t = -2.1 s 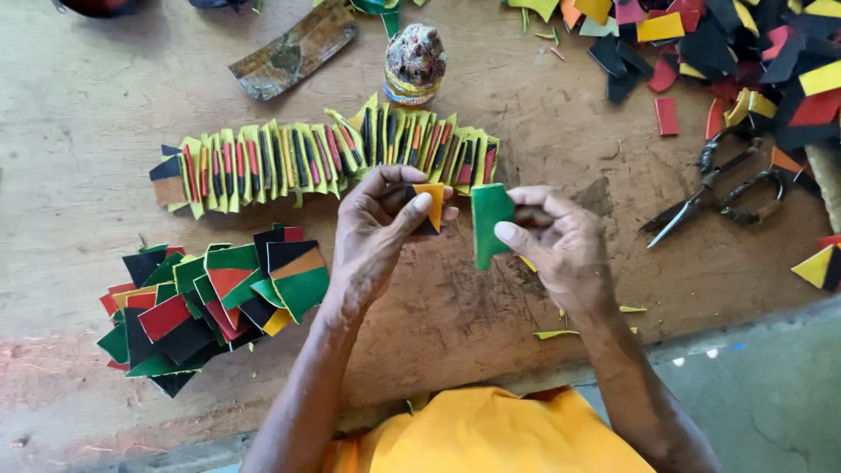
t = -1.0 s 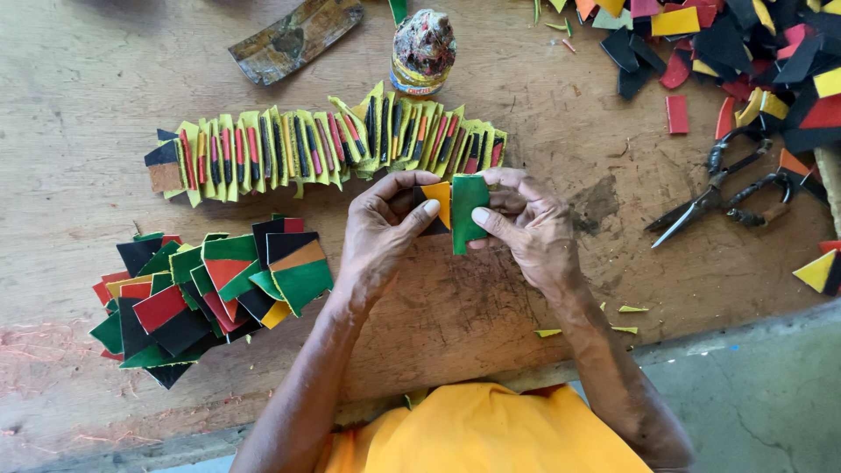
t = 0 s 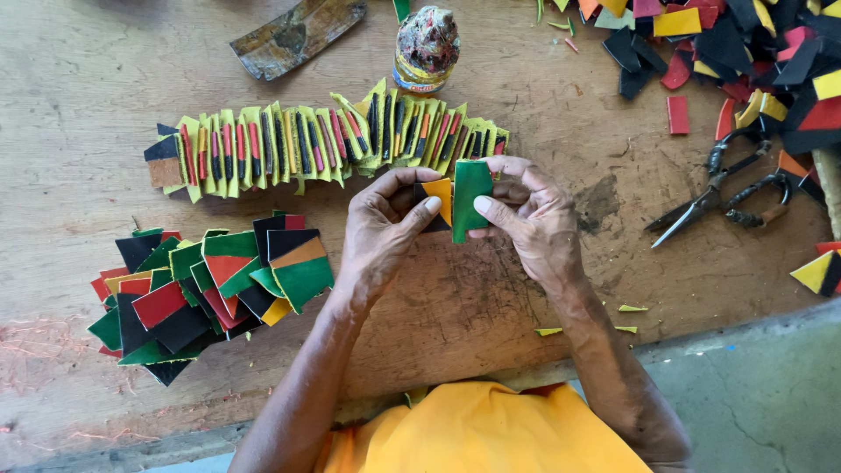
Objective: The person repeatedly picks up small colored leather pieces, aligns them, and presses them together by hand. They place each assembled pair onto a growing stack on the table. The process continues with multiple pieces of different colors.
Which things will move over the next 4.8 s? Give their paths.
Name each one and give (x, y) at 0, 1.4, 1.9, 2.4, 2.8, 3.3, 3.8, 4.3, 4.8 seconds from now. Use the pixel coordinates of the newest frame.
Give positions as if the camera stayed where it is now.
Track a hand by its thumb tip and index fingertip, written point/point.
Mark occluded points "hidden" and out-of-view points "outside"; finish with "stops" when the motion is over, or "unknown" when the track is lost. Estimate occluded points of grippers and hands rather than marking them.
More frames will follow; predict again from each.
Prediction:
left hand: (437, 201)/(436, 176) (447, 217)/(428, 159) (449, 217)/(423, 160) (448, 221)/(428, 165) (452, 224)/(432, 168) (450, 222)/(439, 175) (451, 218)/(451, 191) (450, 215)/(446, 184) (443, 209)/(442, 182)
right hand: (479, 204)/(483, 165) (479, 208)/(485, 171) (472, 209)/(482, 175) (474, 214)/(479, 185) (475, 220)/(481, 189) (471, 223)/(474, 200) (473, 217)/(470, 193) (471, 211)/(472, 188) (473, 210)/(476, 193)

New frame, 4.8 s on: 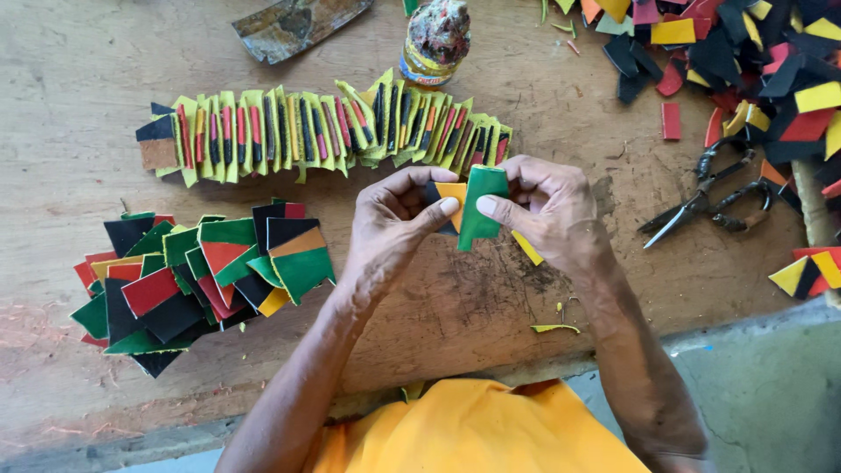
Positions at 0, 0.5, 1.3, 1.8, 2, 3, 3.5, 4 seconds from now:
yellow and black leather piece: (448, 204) (446, 205) (443, 214) (446, 225) (449, 237) (460, 217) (458, 229) (446, 229)
long green leather piece with tab: (484, 205) (482, 204) (480, 210) (479, 216) (480, 223) (488, 218) (486, 222) (481, 220)
left hand: (455, 203)/(453, 176) (453, 201)/(453, 176) (451, 196)/(452, 171) (455, 204)/(454, 178) (457, 209)/(458, 180) (470, 220)/(467, 209) (471, 204)/(467, 205) (450, 185)/(460, 206)
right hand: (483, 206)/(486, 189) (480, 203)/(482, 186) (479, 201)/(477, 189) (476, 206)/(473, 197) (473, 207)/(474, 200) (478, 217)/(481, 212) (499, 213)/(475, 206) (495, 225)/(484, 203)

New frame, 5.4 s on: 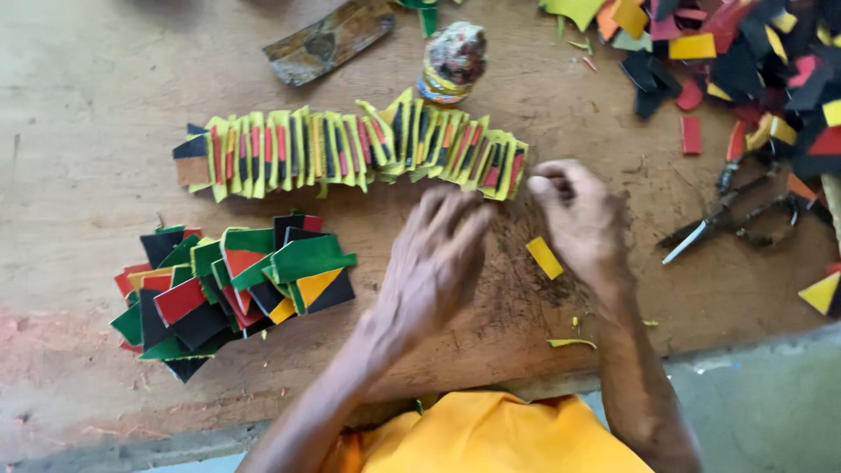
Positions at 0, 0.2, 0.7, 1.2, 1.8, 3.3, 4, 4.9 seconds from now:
red and black leather piece: hidden hidden (579, 155) (493, 208) (462, 207) (462, 217) (459, 211) (460, 220)
short green leather piece: hidden hidden (592, 133) (507, 219) (522, 217) (491, 216) stops
left hand: (474, 248)/(489, 213) (489, 198)/(517, 147) (504, 206)/(525, 151) (489, 223)/(490, 180) (462, 209)/(461, 187) (464, 213)/(470, 194) (462, 210)/(466, 190) (466, 214)/(469, 196)
right hand: (530, 173)/(537, 163) (514, 175)/(518, 161) (597, 165)/(610, 152) (519, 238)/(498, 219) (525, 214)/(525, 201) (498, 215)/(499, 201) stops

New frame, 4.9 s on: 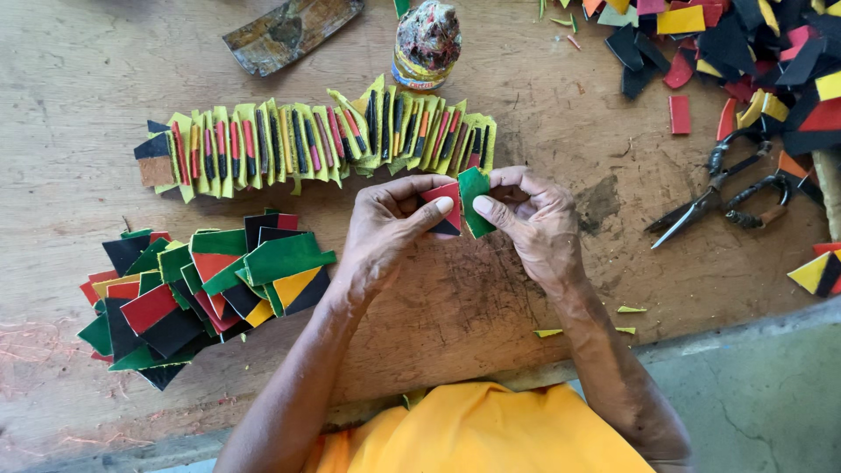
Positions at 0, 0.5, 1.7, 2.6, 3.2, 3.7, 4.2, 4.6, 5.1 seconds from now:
red and black leather piece: (443, 209) (445, 219) (446, 234) (446, 222) (447, 224) (445, 217) (448, 223) (447, 225) (443, 206)
short green leather piece: (477, 202) (474, 211) (476, 223) (478, 215) (478, 219) (476, 212) (480, 218) (480, 218) (474, 203)
left hand: (449, 203)/(453, 183) (453, 207)/(458, 195) (452, 212)/(457, 205) (452, 216)/(457, 197) (454, 218)/(458, 200) (455, 217)/(456, 191) (454, 222)/(460, 197) (455, 223)/(459, 199) (453, 210)/(455, 184)
right hand: (479, 204)/(481, 186) (475, 206)/(477, 187) (467, 205)/(468, 199) (477, 213)/(474, 198) (472, 214)/(473, 199) (472, 217)/(468, 197) (479, 220)/(467, 210) (477, 221)/(468, 210) (475, 221)/(471, 198)

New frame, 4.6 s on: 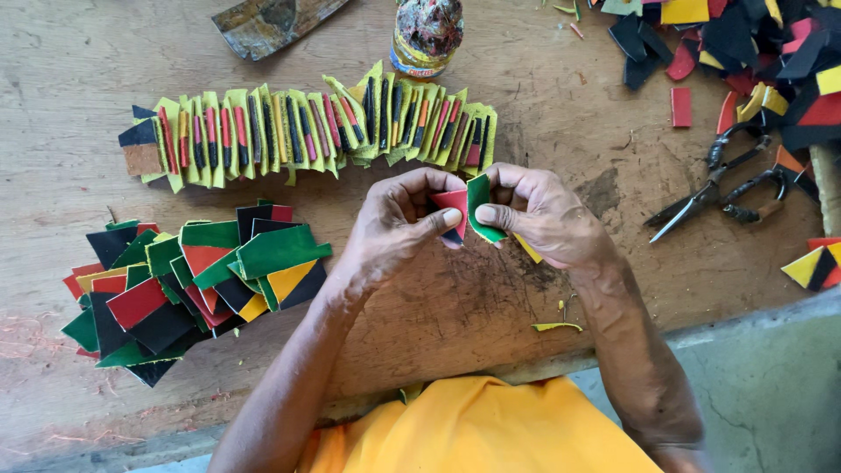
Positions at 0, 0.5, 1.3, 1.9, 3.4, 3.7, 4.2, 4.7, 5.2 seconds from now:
red and black leather piece: (451, 215) (446, 196) (446, 193) (447, 193) (479, 215) stops
short green leather piece: (484, 209) (479, 192) (480, 188) (482, 187) (445, 213) stops
left hand: (459, 213)/(463, 188) (457, 200)/(459, 173) (455, 199)/(457, 172) (456, 199)/(458, 174) (455, 195)/(447, 178) (452, 193)/(444, 170) (453, 194)/(445, 169) (455, 196)/(446, 172) (456, 193)/(449, 165)
right hand: (481, 212)/(471, 200) (479, 211)/(475, 188) (475, 213)/(473, 186) (475, 211)/(472, 179) (479, 206)/(479, 192) (478, 200)/(479, 190) (475, 204)/(478, 193) (476, 202)/(477, 193) (474, 196)/(475, 196)

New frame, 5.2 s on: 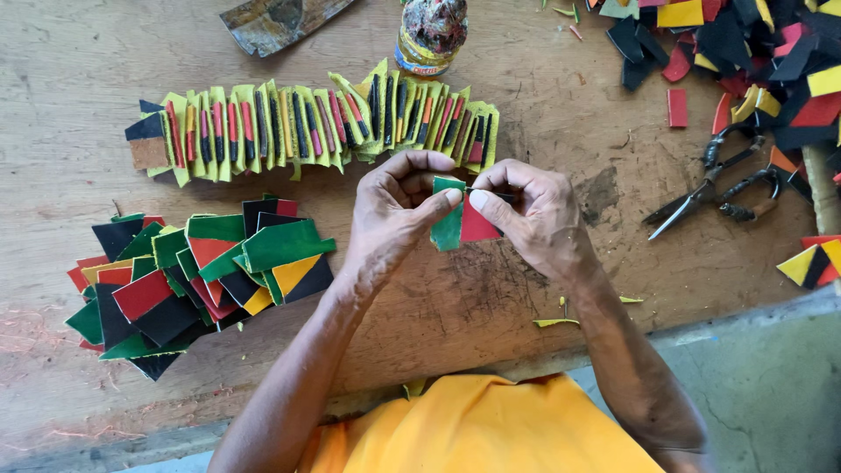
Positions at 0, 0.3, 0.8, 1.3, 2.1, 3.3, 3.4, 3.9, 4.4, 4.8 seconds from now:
short green leather piece: (447, 214) (448, 222) (455, 225) (461, 220) (475, 233) (480, 248) stops
small yellow rectangular strip: (530, 252) (530, 252) (530, 252) (534, 244) (540, 230) (493, 247) (514, 244) hidden hidden hidden
left hand: (457, 194)/(450, 166) (460, 200)/(453, 169) (463, 197)/(467, 188) (471, 204)/(472, 180) (471, 229)/(471, 176) (484, 311)/(480, 264) (478, 314)/(481, 266) (477, 320)/(480, 267) stops
right hand: (475, 197)/(476, 197) (469, 201)/(479, 201) (478, 200)/(483, 197) (480, 193)/(480, 192) (532, 235)/(548, 206) (496, 250)/(507, 241) (482, 234)/(494, 227) (472, 227)/(485, 226) stops

